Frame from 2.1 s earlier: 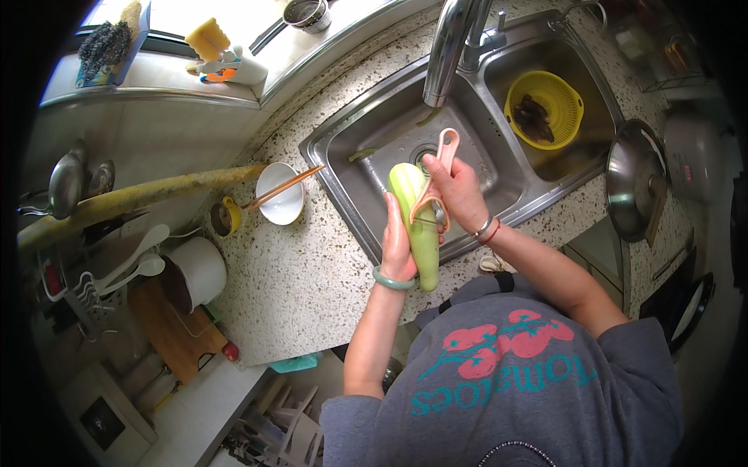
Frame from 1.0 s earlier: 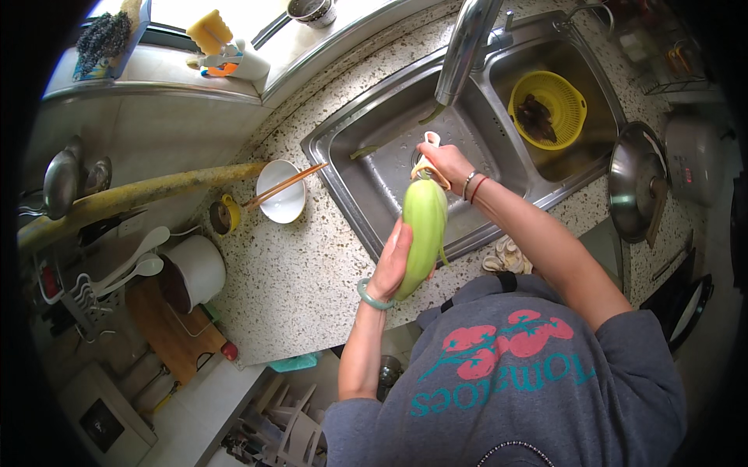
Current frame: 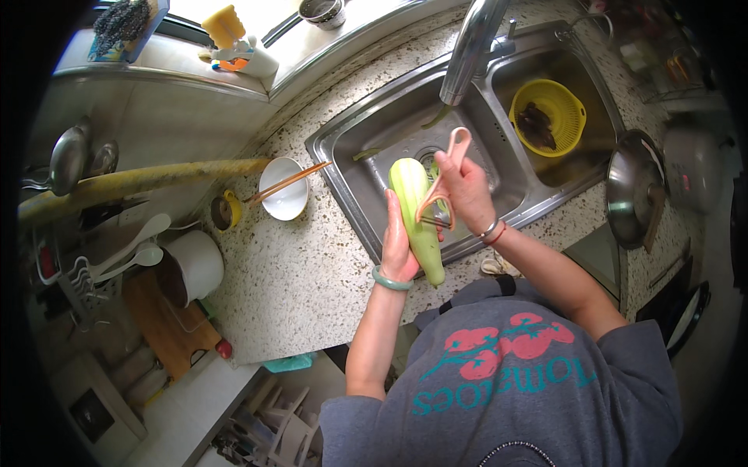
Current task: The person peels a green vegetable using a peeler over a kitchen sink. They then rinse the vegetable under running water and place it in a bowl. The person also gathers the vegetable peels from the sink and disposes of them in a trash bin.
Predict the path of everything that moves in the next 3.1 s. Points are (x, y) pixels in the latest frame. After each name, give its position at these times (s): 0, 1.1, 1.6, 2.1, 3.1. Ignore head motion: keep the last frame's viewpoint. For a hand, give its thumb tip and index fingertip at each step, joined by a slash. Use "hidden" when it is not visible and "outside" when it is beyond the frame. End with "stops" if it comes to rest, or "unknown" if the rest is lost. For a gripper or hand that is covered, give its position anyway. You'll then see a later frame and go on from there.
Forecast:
green zucchini: (417, 221) (429, 230) (412, 214) (417, 213) (419, 226)
pink vegetable peeler: (444, 180) (436, 164) (455, 155) (431, 189) (433, 165)
left hand: (385, 192)/(428, 192) (400, 226)/(437, 233) (375, 198)/(424, 193) (386, 197)/(429, 194) (392, 218)/(430, 223)
right hand: (439, 152)/(439, 176) (431, 152)/(431, 167) (454, 131)/(451, 151) (420, 170)/(429, 184) (426, 150)/(428, 167)

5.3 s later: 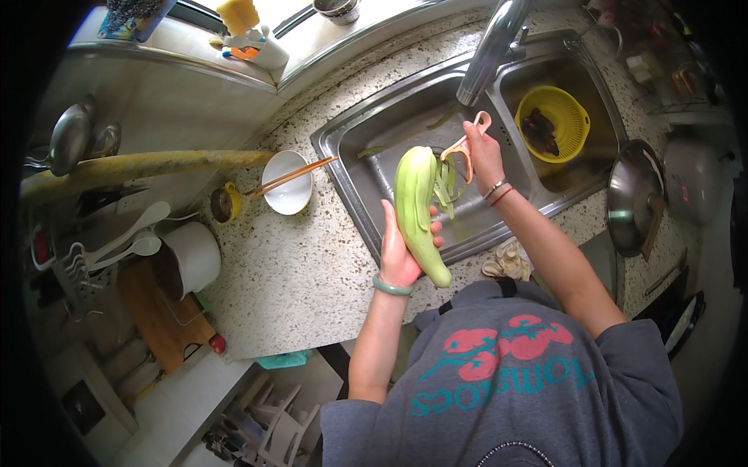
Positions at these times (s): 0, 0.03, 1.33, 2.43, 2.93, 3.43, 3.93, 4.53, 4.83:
pink vegetable peeler: (463, 146) (461, 147) (460, 144) (471, 137) (449, 168) (446, 170) (442, 175) (443, 172) (430, 177)
left hand: (381, 201)/(424, 195) (380, 200)/(422, 193) (384, 212)/(423, 214) (382, 218)/(429, 218) (433, 240)/(428, 211) (443, 239)/(420, 201) (440, 236)/(416, 198) (442, 235)/(417, 198) (434, 236)/(414, 208)
right hand: (467, 124)/(460, 144) (466, 124)/(459, 144) (458, 127)/(461, 140) (474, 112)/(470, 134) (442, 142)/(443, 168) (439, 148)/(436, 170) (434, 151)/(431, 169) (435, 149)/(429, 166) (423, 161)/(418, 168)

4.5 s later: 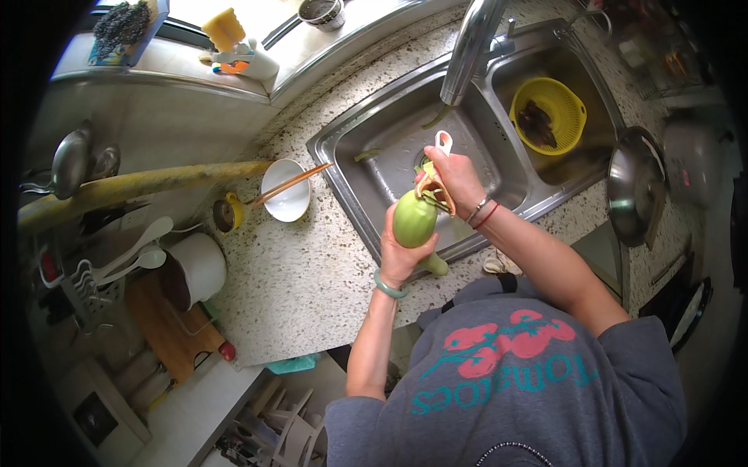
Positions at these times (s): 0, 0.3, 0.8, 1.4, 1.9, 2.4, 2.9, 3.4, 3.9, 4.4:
green zucchini: (414, 226) (410, 228) (402, 229) (391, 211) (428, 227) (430, 211) (434, 232) (430, 242) (441, 229) (439, 240)
pink vegetable peeler: (436, 173) (424, 178) (422, 178) (447, 180) (434, 156) (436, 166) (446, 147) (451, 131) (441, 162) (440, 168)
left hand: (438, 236)/(412, 200) (431, 237)/(410, 211) (424, 239)/(397, 213) (417, 218)/(387, 194) (422, 228)/(422, 196) (435, 221)/(423, 186) (438, 243)/(436, 211) (422, 246)/(437, 230) (428, 217)/(446, 204) (454, 253)/(429, 207)
right hand: (427, 150)/(422, 168) (416, 162)/(413, 170) (423, 158)/(419, 163) (438, 157)/(431, 170) (420, 135)/(418, 148) (425, 144)/(426, 158) (439, 123)/(437, 138) (443, 110)/(449, 124) (428, 142)/(431, 155) (427, 146)/(427, 156)

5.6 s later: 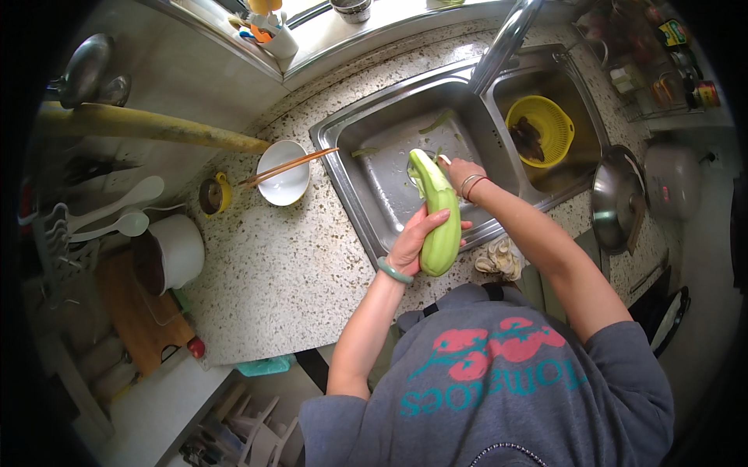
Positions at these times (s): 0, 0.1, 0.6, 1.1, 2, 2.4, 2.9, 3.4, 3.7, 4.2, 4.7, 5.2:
green zucchini: (442, 211) (444, 207) (438, 220) (440, 239) (433, 223) (431, 232) (429, 238) (427, 226) (430, 228) (432, 240) (419, 229) (429, 228)
pink vegetable peeler: (443, 161) (445, 152) (442, 161) (449, 157) (444, 171) (440, 177) (443, 150) (448, 161) (439, 177) (446, 156) (453, 151) (438, 178)
left hand: (447, 211)/(455, 197) (449, 209)/(455, 196) (457, 223)/(439, 186) (457, 256)/(438, 209) (459, 232)/(439, 195) (447, 247)/(421, 197) (443, 269)/(425, 209) (445, 231)/(434, 202) (448, 238)/(436, 196) (446, 267)/(431, 213) (438, 231)/(428, 205) (449, 237)/(435, 194)
right hand: (453, 175)/(438, 159) (447, 163)/(446, 151) (425, 147)/(430, 150) (437, 143)/(436, 154) (431, 154)/(429, 160) (428, 164)/(427, 171) (434, 141)/(431, 155) (438, 147)/(436, 162) (428, 162)/(425, 167) (440, 144)/(434, 156) (446, 134)/(446, 155) (428, 160)/(427, 175)

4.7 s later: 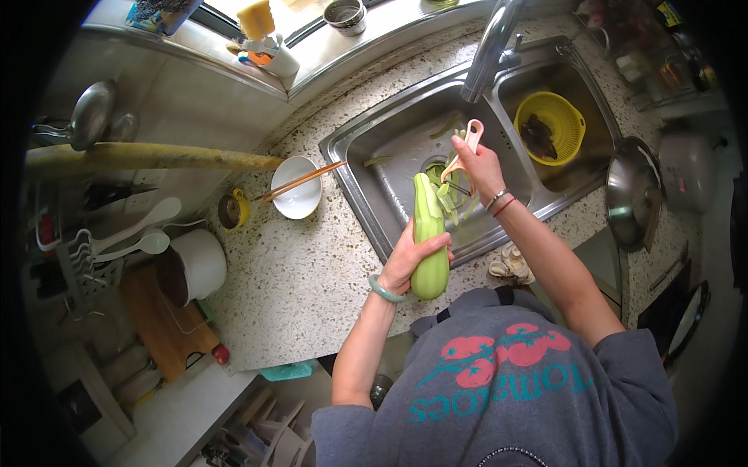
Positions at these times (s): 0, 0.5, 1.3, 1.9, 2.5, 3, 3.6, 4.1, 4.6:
green zucchini: (430, 236) (440, 235) (442, 247) (440, 232) (438, 245) (429, 236) (437, 232) (435, 242) (438, 240)
pink vegetable peeler: (463, 155) (447, 184) (462, 147) (449, 181) (459, 163) (467, 156) (451, 182) (460, 155) (464, 149)
left hand: (448, 238)/(440, 212) (459, 244)/(446, 200) (458, 271)/(452, 226) (454, 229)/(446, 197) (453, 257)/(438, 208) (426, 224)/(434, 205) (457, 236)/(440, 194) (453, 261)/(435, 204) (456, 250)/(439, 202)
right hand: (455, 139)/(456, 160) (436, 167)/(437, 182) (456, 137)/(456, 149) (438, 161)/(437, 178) (453, 147)/(447, 163) (461, 141)/(457, 154) (442, 164)/(439, 179) (455, 141)/(451, 154) (455, 135)/(452, 150)

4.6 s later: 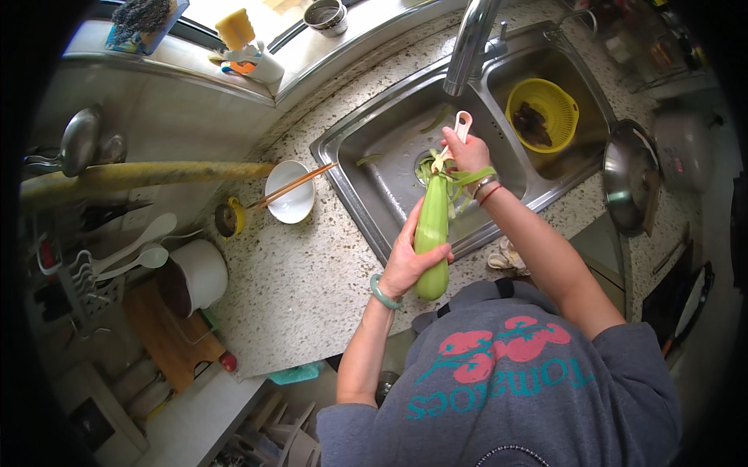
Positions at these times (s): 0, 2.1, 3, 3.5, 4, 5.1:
green zucchini: (431, 237) (425, 230) (429, 220) (434, 234) (421, 232) (436, 237)
pink vegetable peeler: (452, 142) (446, 141) (443, 166) (451, 148) (456, 134) (463, 142)
left hand: (449, 247)/(430, 199) (401, 209)/(433, 211) (402, 200)/(435, 195) (411, 209)/(441, 213) (396, 214)/(430, 211) (415, 213)/(432, 209)
right hand: (442, 129)/(441, 145) (448, 154)/(457, 145) (431, 150)/(430, 161) (445, 134)/(442, 149) (446, 134)/(459, 134) (456, 126)/(453, 134)

